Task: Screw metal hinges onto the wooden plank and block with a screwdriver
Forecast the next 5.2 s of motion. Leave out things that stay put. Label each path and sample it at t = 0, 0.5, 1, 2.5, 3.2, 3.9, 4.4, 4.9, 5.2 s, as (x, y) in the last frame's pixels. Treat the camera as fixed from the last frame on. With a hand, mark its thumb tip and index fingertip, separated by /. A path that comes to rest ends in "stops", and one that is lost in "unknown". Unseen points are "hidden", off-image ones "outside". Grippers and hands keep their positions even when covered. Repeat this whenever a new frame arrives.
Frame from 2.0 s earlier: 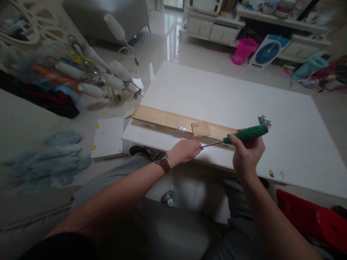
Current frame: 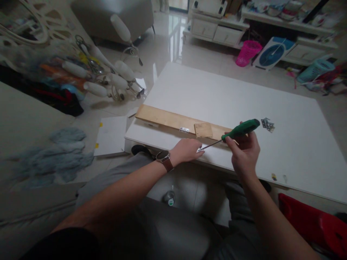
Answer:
green-handled screwdriver: (234, 132) (242, 128) (216, 109) (199, 109) (187, 106) (188, 106) (192, 107) stops
left hand: (203, 151)/(198, 151) (174, 125)/(180, 124) (175, 126)/(180, 128) (177, 125)/(186, 119) (186, 117)/(186, 110) (186, 116)/(187, 107) (188, 119)/(189, 110) (186, 117)/(186, 106) (186, 119)/(189, 111)
right hand: (224, 137)/(235, 128) (230, 131)/(245, 123) (205, 115)/(218, 107) (191, 117)/(198, 107) (187, 116)/(191, 102) (189, 115)/(190, 107) (187, 113)/(193, 111) stops

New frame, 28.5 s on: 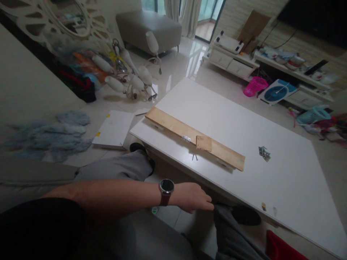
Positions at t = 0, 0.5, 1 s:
left hand: (198, 207)/(205, 211) (198, 207)/(206, 211) (198, 194)/(198, 195)

